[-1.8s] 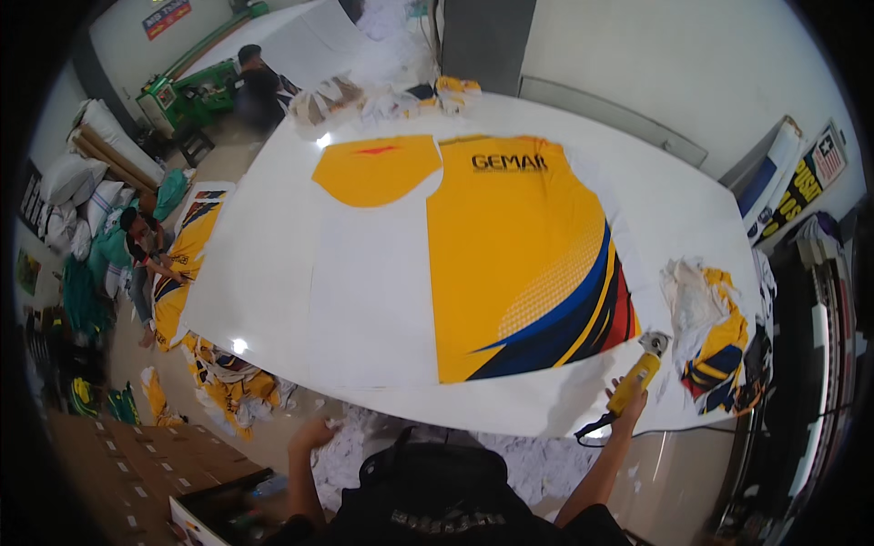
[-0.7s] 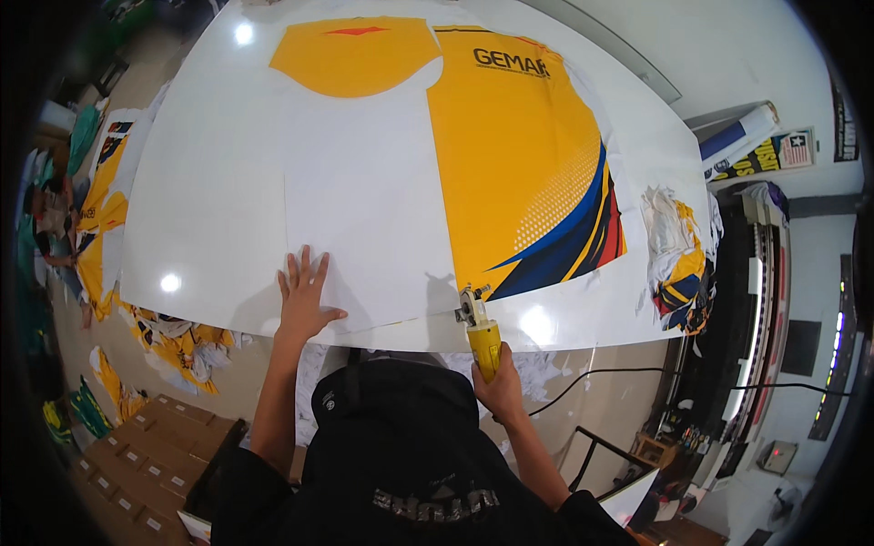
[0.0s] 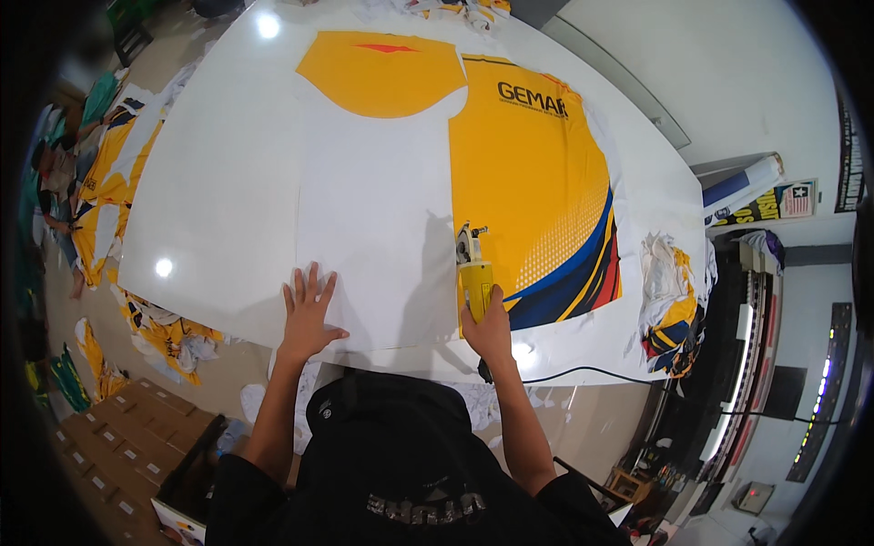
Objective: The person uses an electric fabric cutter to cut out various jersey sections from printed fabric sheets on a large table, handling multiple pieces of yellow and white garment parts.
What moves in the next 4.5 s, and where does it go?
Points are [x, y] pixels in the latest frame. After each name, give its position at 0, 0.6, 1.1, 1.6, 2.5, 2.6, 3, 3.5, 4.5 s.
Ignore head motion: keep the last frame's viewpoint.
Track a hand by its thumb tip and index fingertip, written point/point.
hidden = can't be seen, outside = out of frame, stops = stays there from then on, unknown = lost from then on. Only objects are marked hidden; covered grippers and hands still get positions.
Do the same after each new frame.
yellow electric fabric cutter: [475, 276] [471, 175] [486, 187] [593, 285] [478, 294] [476, 290] [465, 267] [471, 245] [474, 219]
yellow sleeve piece with white margin: [382, 74] [382, 74] [382, 74] [372, 155] [358, 199] [351, 192] stops
left hand: [345, 337]/[332, 275] [349, 340]/[335, 277] [353, 311]/[331, 263] [400, 330]/[384, 315] [365, 296]/[357, 218] [358, 296]/[356, 217] [345, 294]/[355, 216] unknown
right hand: [466, 308]/[494, 288] [462, 204]/[488, 188] [480, 215]/[502, 199] [575, 299]/[592, 296] [465, 322]/[494, 304] [462, 319]/[490, 301] [450, 295]/[481, 281] [454, 272]/[485, 260] [462, 248]/[488, 235]

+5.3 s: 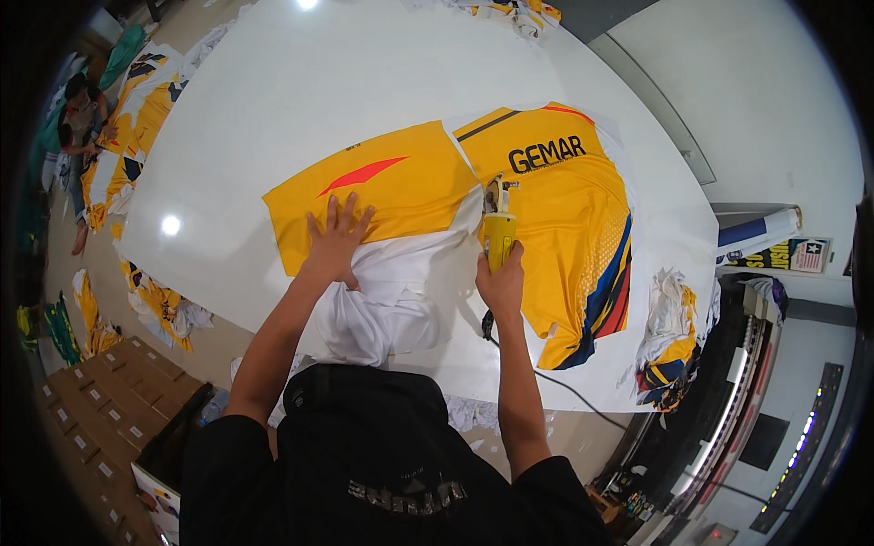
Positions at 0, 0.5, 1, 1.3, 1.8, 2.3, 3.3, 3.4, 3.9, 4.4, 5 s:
yellow electric fabric cutter: [498, 227] [500, 235] [501, 247] [500, 241] [500, 211] [493, 174] [617, 255] [634, 294] [590, 345] [465, 419] [454, 399]
yellow GEMAR jersey panel: [560, 229] [560, 229] [560, 229] [560, 229] [560, 229] [560, 229] [558, 214] [547, 208] [487, 156] [445, 182] [444, 181]
yellow sleeve piece with white margin: [374, 192] [374, 192] [306, 176] [273, 168] stops
right hand: [484, 257]/[512, 243] [490, 264]/[516, 247] [491, 276]/[518, 257] [492, 274]/[518, 254] [495, 243]/[519, 222] [494, 206]/[512, 181] [603, 272]/[618, 268] [623, 306]/[633, 303] [578, 362]/[590, 356] [448, 441]/[478, 430] [432, 417]/[463, 412]

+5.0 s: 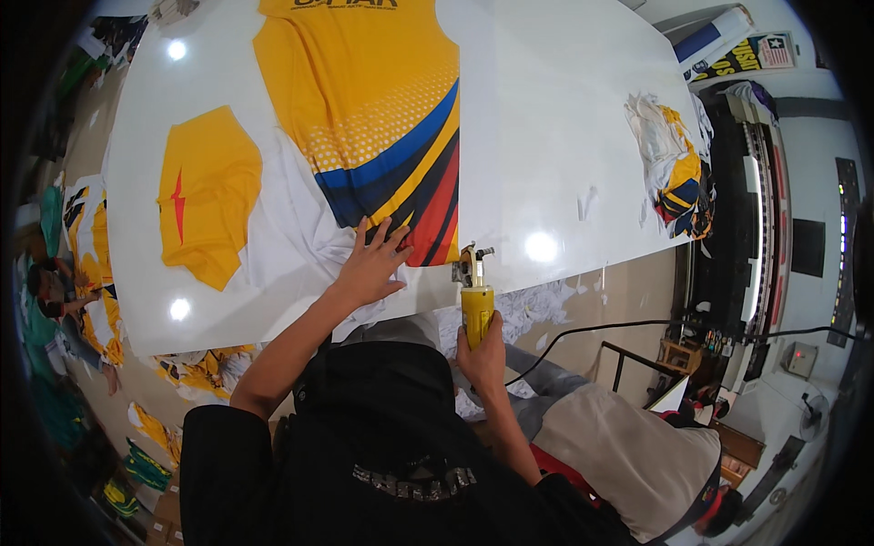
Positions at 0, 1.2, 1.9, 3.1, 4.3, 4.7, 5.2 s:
yellow electric fabric cutter: [477, 303] [480, 108] [493, 79] [467, 69] [515, 67] [541, 251] [484, 293]
yellow GEMAR jersey panel: [371, 116] [371, 116] [352, 103] [350, 106] [312, 127] [315, 138] [314, 184]
left hand: [400, 287]/[409, 251] [416, 269]/[410, 237] [398, 255]/[368, 190] [391, 267]/[364, 202] [310, 247]/[295, 224] [375, 212]/[348, 152] [324, 302]/[314, 222]
right hand: [463, 331]/[492, 311] [473, 133]/[494, 124] [500, 103]/[512, 84] [466, 94]/[485, 77] [501, 79]/[526, 81] [528, 275]/[554, 259] [478, 321]/[502, 294]

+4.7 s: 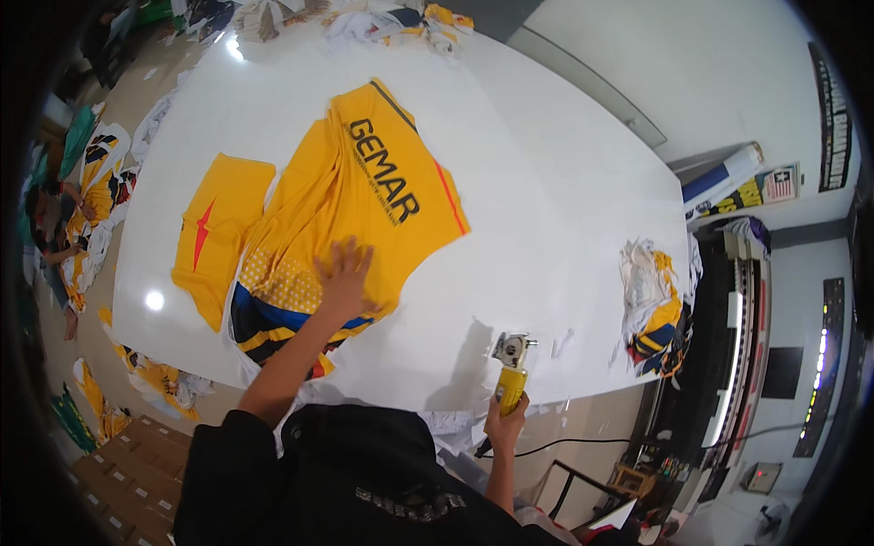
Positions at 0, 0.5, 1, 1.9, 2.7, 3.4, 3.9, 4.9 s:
yellow electric fabric cutter: [511, 379] [452, 405] [456, 381] [463, 302] [463, 326] [451, 308] [446, 278] [459, 278]
yellow GEMAR jersey panel: [341, 225] [331, 270] [333, 268] [333, 268] [325, 279] stops
left hand: [375, 311]/[366, 250] [308, 373]/[320, 303] [309, 372]/[323, 302] [309, 372]/[321, 304] [349, 369]/[342, 308] [356, 367]/[346, 309] [364, 365]/[354, 312] [347, 373]/[342, 317]
right hand: [494, 398]/[521, 388] [441, 428]/[467, 410] [442, 404]/[470, 387] [453, 328]/[475, 315] [468, 354]/[483, 324] [449, 337]/[468, 314] [433, 306]/[461, 291] [450, 304]/[474, 285]

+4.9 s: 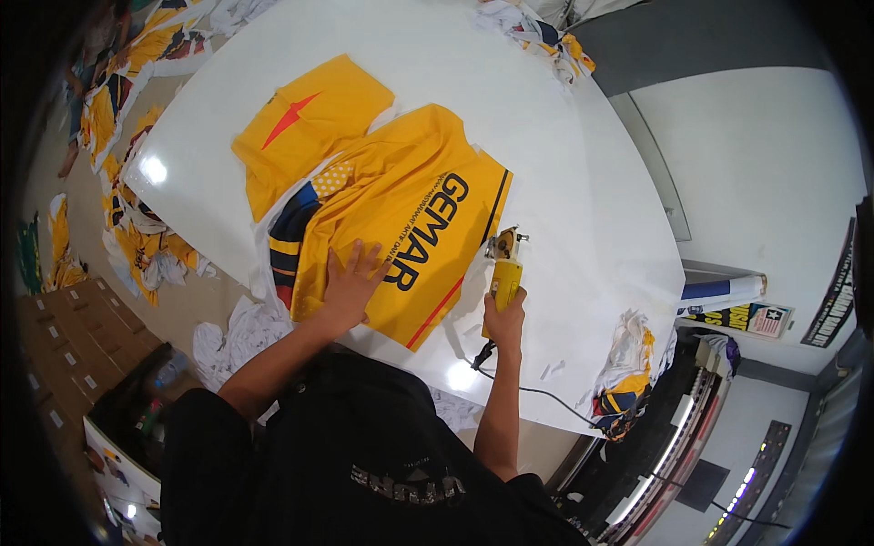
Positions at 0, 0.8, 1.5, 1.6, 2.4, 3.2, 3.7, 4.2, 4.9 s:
yellow electric fabric cutter: [505, 276] [526, 204] [536, 298] [534, 307] [533, 376] [561, 376] [540, 348] [502, 346] [512, 311]
yellow GEMAR jersey panel: [382, 221] [382, 221] [333, 306] [254, 282] hidden hidden hidden hidden hidden
yellow sleeve piece with white margin: [307, 127] [307, 127] [307, 127] [307, 127] [424, 106] [495, 265] [517, 217] [486, 216] [483, 213]
left hand: [365, 320]/[387, 264] [359, 321]/[380, 273] [297, 317]/[296, 292] [205, 271]/[198, 260] [467, 154]/[452, 127] [519, 154]/[507, 122] [478, 244]/[489, 195] [452, 265]/[473, 218] unknown
right hand: [489, 295]/[513, 288] [516, 224]/[534, 219] [531, 304]/[536, 302] [531, 313]/[532, 312] [529, 385]/[528, 384] [557, 383]/[558, 382] [528, 364]/[540, 361] [491, 366]/[513, 355] [499, 333]/[521, 324]

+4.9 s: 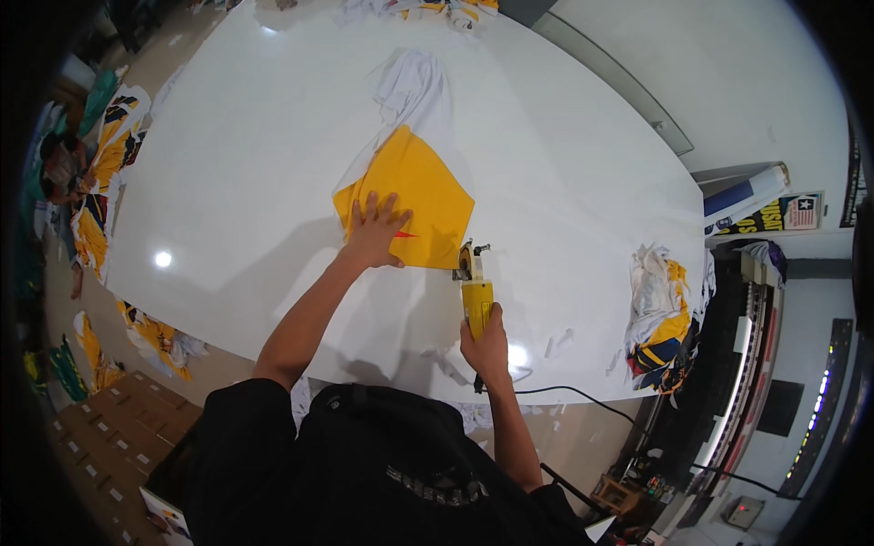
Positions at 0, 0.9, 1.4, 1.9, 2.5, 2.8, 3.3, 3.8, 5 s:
yellow electric fabric cutter: [477, 296] [490, 232] [512, 324] [585, 361] [576, 359] [552, 355] [456, 378] [420, 397] [382, 391]
yellow sleeve piece with white margin: [407, 202] [407, 202] [391, 214] [481, 296] [431, 203] [425, 190] [389, 238] [365, 229] [350, 247]
right hand: [467, 325]/[493, 307] [476, 257]/[500, 252] [500, 341]/[521, 335] [574, 370]/[583, 370] [565, 369]/[573, 367] [540, 370]/[552, 363] [439, 401]/[467, 390] [401, 418]/[433, 409] [360, 411]/[396, 405]

